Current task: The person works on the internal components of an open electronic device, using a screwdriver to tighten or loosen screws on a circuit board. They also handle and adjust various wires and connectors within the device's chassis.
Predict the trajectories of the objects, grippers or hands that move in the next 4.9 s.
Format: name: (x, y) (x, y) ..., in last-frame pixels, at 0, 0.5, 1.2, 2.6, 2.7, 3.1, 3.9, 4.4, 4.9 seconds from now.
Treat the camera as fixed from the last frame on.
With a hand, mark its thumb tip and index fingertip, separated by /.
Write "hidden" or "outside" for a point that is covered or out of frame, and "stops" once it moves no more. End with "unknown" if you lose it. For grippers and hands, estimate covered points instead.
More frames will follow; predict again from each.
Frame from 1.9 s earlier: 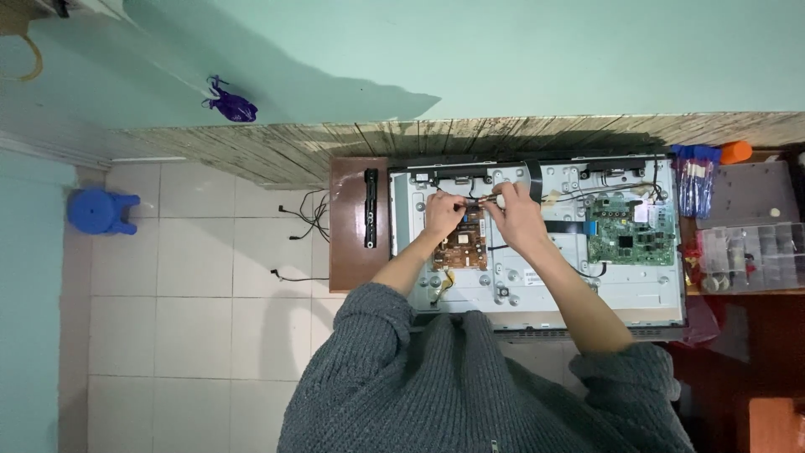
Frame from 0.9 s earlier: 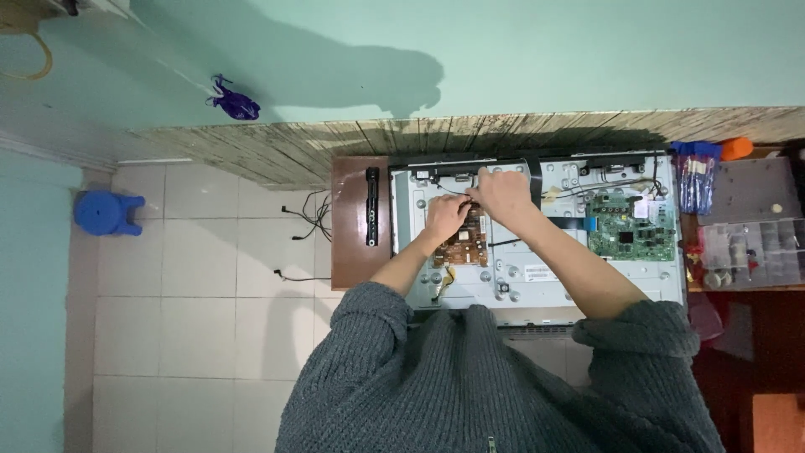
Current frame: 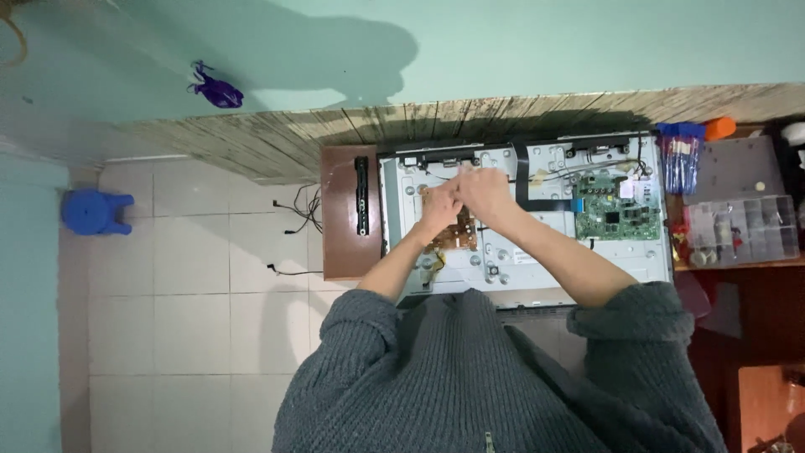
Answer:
screwdriver with silver cap: (459, 182) (459, 182) (442, 186) (450, 184) (446, 189) hidden hidden hidden (448, 170)
left hand: (467, 196)/(460, 204) (460, 189)/(464, 187) (456, 182)/(439, 194) (456, 185)/(457, 177) (451, 190)/(453, 187) (463, 186)/(456, 199) (465, 187)/(470, 176) (459, 183)/(462, 178) (461, 180)/(451, 146)
right hand: (459, 185)/(468, 185) (459, 188)/(462, 186) (447, 189)/(451, 184) (446, 181)/(457, 179) (446, 187)/(453, 181) (456, 184)/(462, 183) (460, 182)/(462, 176) (449, 177)/(455, 167) (455, 186)/(464, 190)

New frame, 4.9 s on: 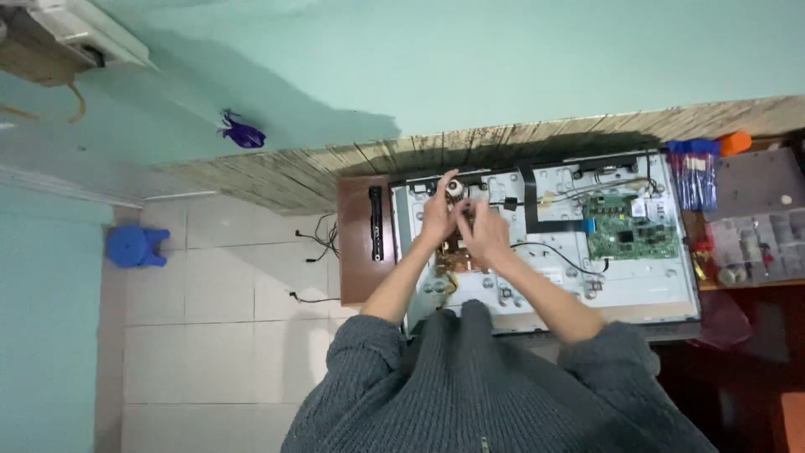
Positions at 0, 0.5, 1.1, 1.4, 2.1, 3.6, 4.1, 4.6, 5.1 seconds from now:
screwdriver with silver cap: (453, 195) (459, 190) (460, 190) (464, 190) (460, 194) (453, 217) stops
left hand: (465, 204)/(455, 172) (471, 194)/(460, 170) (472, 193)/(460, 169) (476, 198)/(464, 171) (470, 206)/(460, 176) (455, 223)/(453, 221) (464, 217)/(455, 217) stops
right hand: (458, 210)/(467, 213) (433, 283)/(443, 286) (432, 284)/(442, 283) (429, 307)/(443, 302) (458, 219)/(460, 214) (448, 212)/(453, 198) (454, 202)/(455, 193) (456, 216)/(446, 199) (459, 205)/(454, 199)

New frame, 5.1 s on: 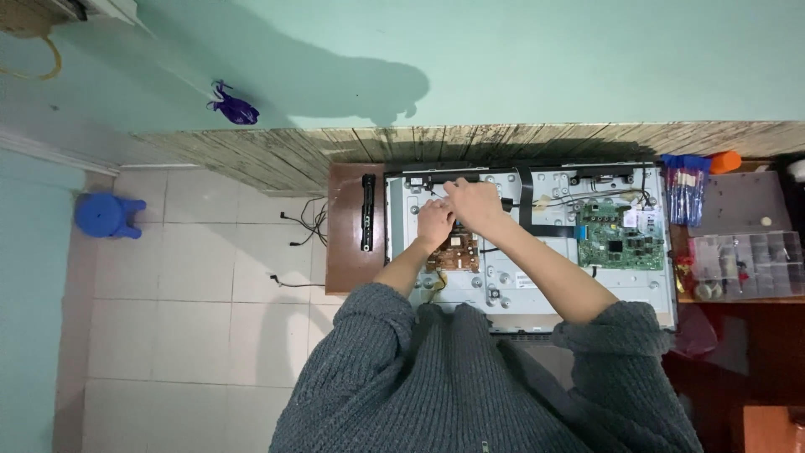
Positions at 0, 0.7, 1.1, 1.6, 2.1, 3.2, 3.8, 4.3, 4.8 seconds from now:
right hand: (458, 201)/(453, 195) (454, 202)/(448, 190) (459, 212)/(447, 193) (449, 215)/(439, 202) (449, 206)/(452, 192) (450, 201)/(451, 197) (456, 205)/(450, 195) (446, 203)/(446, 194) (462, 213)/(450, 193)

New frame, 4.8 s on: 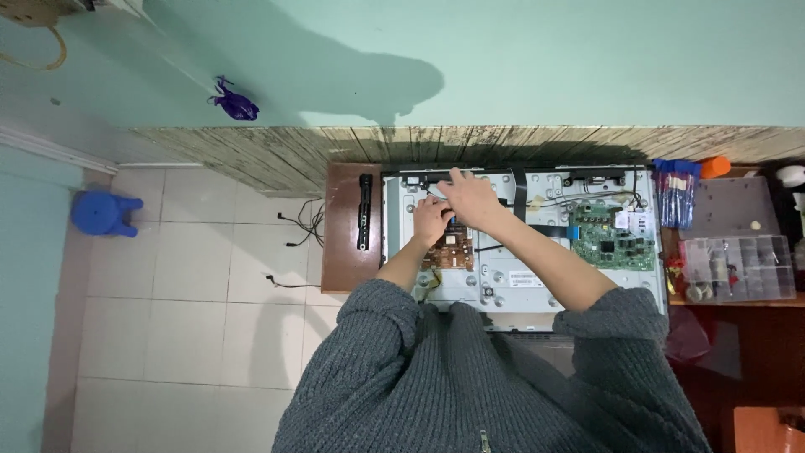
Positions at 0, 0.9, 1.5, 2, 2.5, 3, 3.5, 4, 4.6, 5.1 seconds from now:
screwdriver with silver cap: (452, 206) (455, 206) (453, 206) (451, 207) (451, 209) (458, 200) (458, 198) (454, 192) (454, 188) (454, 199)
left hand: (455, 212)/(448, 209) (455, 212)/(449, 209) (454, 212)/(449, 210) (452, 211)/(446, 212) (452, 214)/(446, 213) (453, 210)/(450, 210) (454, 210)/(452, 210) (453, 202)/(454, 206) (454, 200)/(450, 183) (465, 201)/(467, 195)
right hand: (458, 212)/(447, 192) (453, 196)/(448, 182) (459, 207)/(449, 189) (446, 198)/(456, 193) (457, 206)/(458, 198) (459, 188)/(467, 180) (456, 193)/(457, 175) (438, 200)/(445, 178) (443, 196)/(448, 167) (450, 207)/(452, 184)

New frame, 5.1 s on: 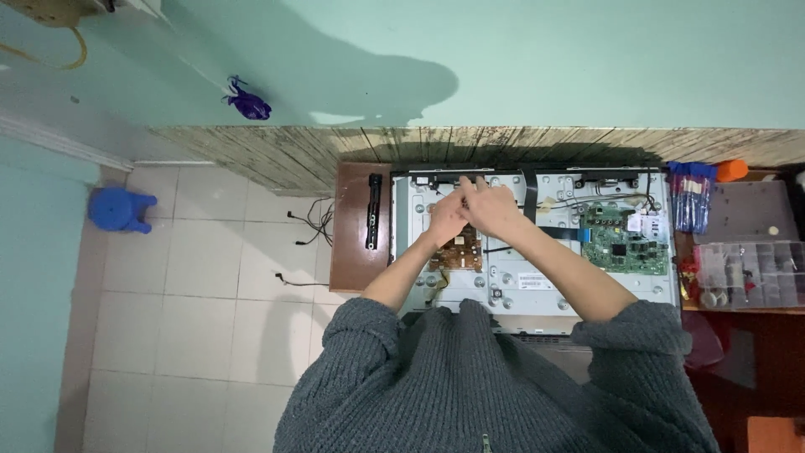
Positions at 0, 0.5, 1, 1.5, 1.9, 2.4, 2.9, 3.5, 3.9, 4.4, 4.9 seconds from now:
left hand: (475, 202)/(477, 196) (475, 202)/(469, 206) (469, 198)/(466, 202) (463, 207)/(473, 179) (466, 206)/(472, 196) (465, 211)/(473, 198) (463, 212)/(459, 219) (459, 208)/(462, 199) (458, 205)/(465, 198) (458, 211)/(462, 191) (454, 205)/(456, 194)
right hand: (460, 208)/(463, 185) (469, 202)/(478, 194) (475, 209)/(474, 194) (462, 205)/(467, 193) (459, 203)/(467, 196) (461, 209)/(456, 192) (450, 215)/(437, 186) (452, 208)/(442, 181) (449, 202)/(441, 175) (450, 211)/(446, 191) (445, 206)/(445, 190)

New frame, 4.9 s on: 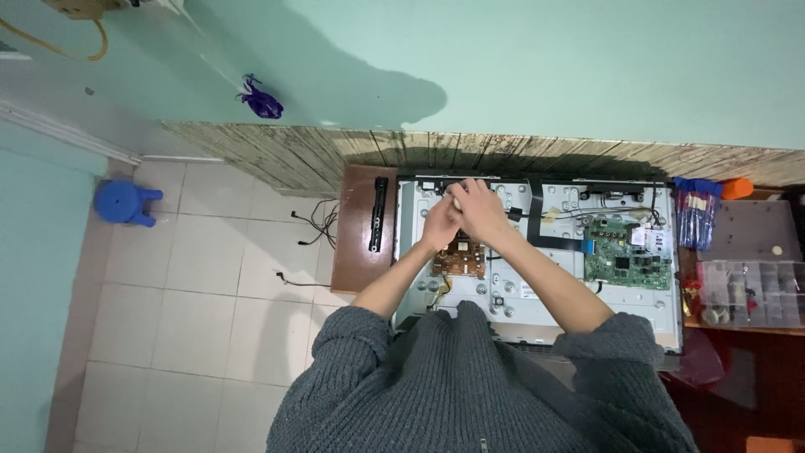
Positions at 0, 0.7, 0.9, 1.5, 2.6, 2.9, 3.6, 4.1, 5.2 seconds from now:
left hand: (461, 210)/(463, 198) (469, 204)/(470, 197) (465, 218)/(462, 218) (464, 220)/(462, 217) (464, 226)/(462, 218) stops
right hand: (452, 210)/(453, 195) (456, 206)/(465, 189) (459, 208)/(469, 193) (457, 198)/(472, 192) (460, 199)/(460, 179) (459, 208)/(462, 195) stops

